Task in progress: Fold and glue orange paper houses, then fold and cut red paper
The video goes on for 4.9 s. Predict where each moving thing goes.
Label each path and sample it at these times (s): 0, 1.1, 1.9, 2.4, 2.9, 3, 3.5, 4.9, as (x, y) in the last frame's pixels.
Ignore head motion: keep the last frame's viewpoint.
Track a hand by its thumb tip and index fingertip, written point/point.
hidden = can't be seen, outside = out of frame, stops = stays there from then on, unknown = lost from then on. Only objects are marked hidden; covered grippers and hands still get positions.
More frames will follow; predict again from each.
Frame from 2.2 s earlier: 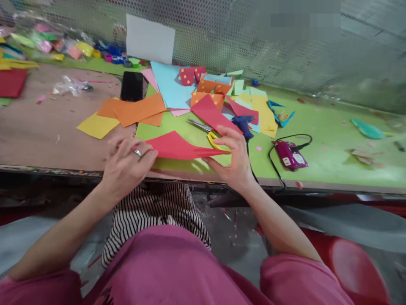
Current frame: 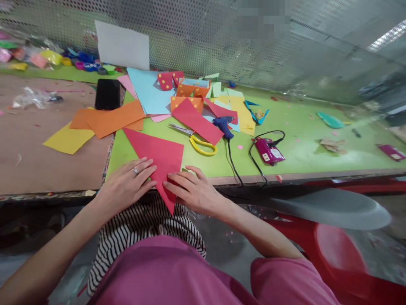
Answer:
left hand: (155, 181)/(155, 169) (146, 180)/(152, 171) (145, 183)/(152, 176) (146, 183)/(153, 176) (144, 183)/(152, 177) (144, 183)/(152, 177) (144, 181)/(153, 175) (143, 168)/(154, 162)
right hand: (175, 193)/(164, 185) (164, 188)/(155, 184) (164, 184)/(156, 180) (162, 183)/(157, 179) (163, 184)/(156, 180) (163, 184)/(156, 180) (163, 185)/(156, 180) (167, 179)/(161, 164)

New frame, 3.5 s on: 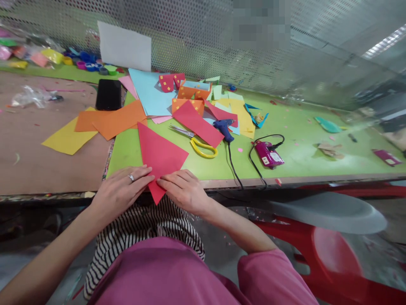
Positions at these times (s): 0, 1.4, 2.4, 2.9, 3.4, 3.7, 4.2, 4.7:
red paper folded into a triangle: (161, 159) (160, 164) (151, 163) (150, 162) (153, 165) stops
left hand: (145, 183)/(153, 177) (143, 170)/(155, 164) (166, 144)/(164, 146) (147, 142)/(150, 141) (152, 145)/(155, 146) (147, 143)/(148, 147) (146, 144)/(147, 147) (144, 145)/(144, 148)
right hand: (163, 187)/(156, 182) (167, 181)/(161, 166) (176, 155)/(171, 143) (181, 147)/(176, 145) (166, 146)/(167, 149) stops

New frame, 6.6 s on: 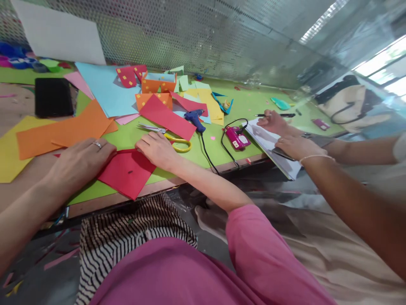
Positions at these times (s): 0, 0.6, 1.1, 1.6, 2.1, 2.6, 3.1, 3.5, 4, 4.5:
left hand: (103, 152)/(109, 157) (95, 155)/(114, 155) (106, 150)/(110, 155) (80, 156)/(88, 163) (79, 161)/(89, 165) unknown
right hand: (136, 146)/(138, 148) (134, 148)/(135, 147) (138, 146)/(140, 148) (141, 147)/(142, 151) (142, 151)/(142, 153) (144, 152)/(142, 153) (143, 153)/(141, 153) (142, 154)/(143, 154) (146, 151)/(145, 152) (150, 151)/(152, 154)

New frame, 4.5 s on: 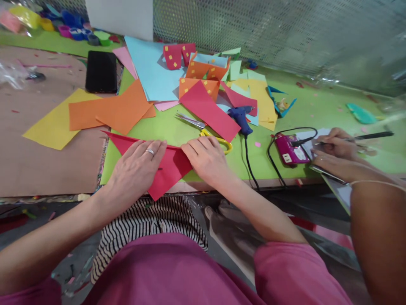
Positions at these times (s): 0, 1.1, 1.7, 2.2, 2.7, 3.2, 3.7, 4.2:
red paper folded into a triangle: (162, 166) (163, 167) (158, 165) (154, 164) stops
left hand: (154, 158)/(164, 143) (153, 159)/(164, 145) (143, 150)/(152, 146) (134, 139)/(137, 148) (129, 144)/(135, 152) (130, 155)/(147, 143) (132, 155)/(150, 144) (132, 149)/(143, 143)
right hand: (186, 148)/(185, 151) (193, 150)/(187, 151) (192, 147)/(188, 150) (183, 141)/(181, 148) (193, 146)/(190, 149) (195, 154)/(187, 148) (211, 158)/(204, 152) (165, 147)/(160, 143)

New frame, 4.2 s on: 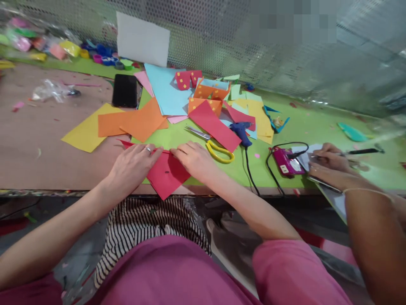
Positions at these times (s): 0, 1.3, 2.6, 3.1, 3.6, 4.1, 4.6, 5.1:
left hand: (147, 155)/(156, 150) (169, 167)/(167, 151) (161, 152)/(163, 154) (163, 150)/(163, 152) stops
right hand: (175, 154)/(170, 151) (183, 158)/(177, 154) (180, 153)/(179, 156) stops

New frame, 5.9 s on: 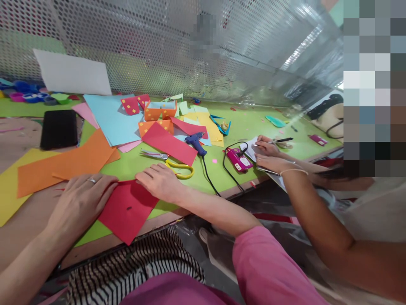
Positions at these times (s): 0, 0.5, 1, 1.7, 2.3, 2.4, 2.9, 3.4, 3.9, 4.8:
left hand: (113, 185)/(115, 181) (112, 184)/(114, 181) (104, 190)/(112, 193) (101, 196)/(122, 183) (93, 202)/(114, 188) (96, 201)/(115, 188) (94, 203)/(114, 187) (93, 202)/(116, 186) (91, 205)/(110, 183) (79, 218)/(73, 196)
right hand: (137, 177)/(138, 178) (137, 178)/(139, 178) (141, 178)/(143, 181) (162, 181)/(157, 176) (156, 184)/(156, 179) (155, 180)/(155, 179) (161, 180)/(160, 182) (169, 183)/(165, 175) (131, 194)/(131, 182) (141, 199)/(141, 184)

